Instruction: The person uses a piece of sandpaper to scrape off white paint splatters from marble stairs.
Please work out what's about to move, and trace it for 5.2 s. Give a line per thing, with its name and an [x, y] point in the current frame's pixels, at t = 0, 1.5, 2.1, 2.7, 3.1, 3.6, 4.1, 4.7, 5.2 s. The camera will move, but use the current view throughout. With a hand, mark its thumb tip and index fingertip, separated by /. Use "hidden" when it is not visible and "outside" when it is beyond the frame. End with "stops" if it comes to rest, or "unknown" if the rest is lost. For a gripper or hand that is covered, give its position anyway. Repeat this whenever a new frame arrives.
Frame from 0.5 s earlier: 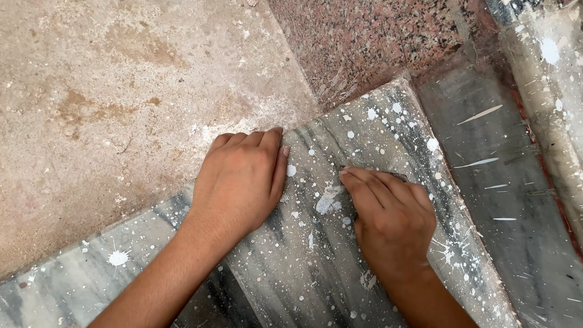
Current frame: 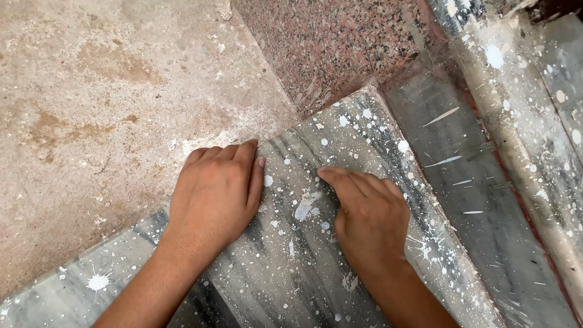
dark sandpaper piece: hidden [446, 144] [452, 134] [426, 152] [434, 142] [434, 134] [441, 133] [400, 187] hidden
left hand: [256, 161]/[246, 150] [284, 169]/[275, 131] [279, 171]/[273, 133] [278, 170]/[273, 132] [275, 167]/[269, 132] stops
right hand: [354, 197]/[326, 174] [451, 147]/[459, 142] [454, 144]/[457, 136] [441, 160]/[444, 147] [444, 151]/[449, 140] [444, 154]/[446, 140] [441, 154]/[444, 138] [416, 196]/[405, 170] [403, 185]/[397, 160]

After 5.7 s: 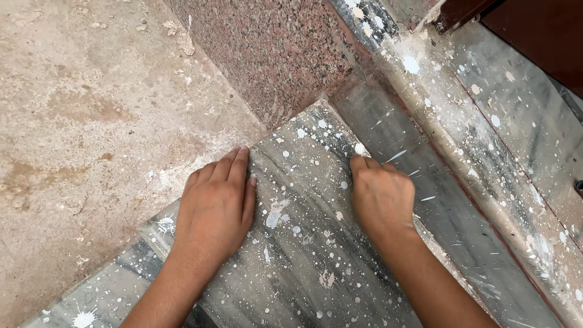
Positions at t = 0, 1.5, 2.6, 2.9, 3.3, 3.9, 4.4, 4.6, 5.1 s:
dark sandpaper piece: hidden [364, 235] [298, 154] [281, 150] [284, 154] [282, 153] [286, 151] [286, 160] [287, 151]
left hand: [249, 177]/[239, 147] [336, 239]/[357, 225] [307, 188]/[321, 179] [297, 181]/[303, 179] [294, 187]/[309, 185] [303, 186]/[307, 183] [301, 188]/[309, 181] [304, 196]/[312, 187] [303, 188]/[306, 183]
right hand: [366, 176]/[361, 169] [378, 261]/[375, 236] [363, 270]/[368, 249] stops

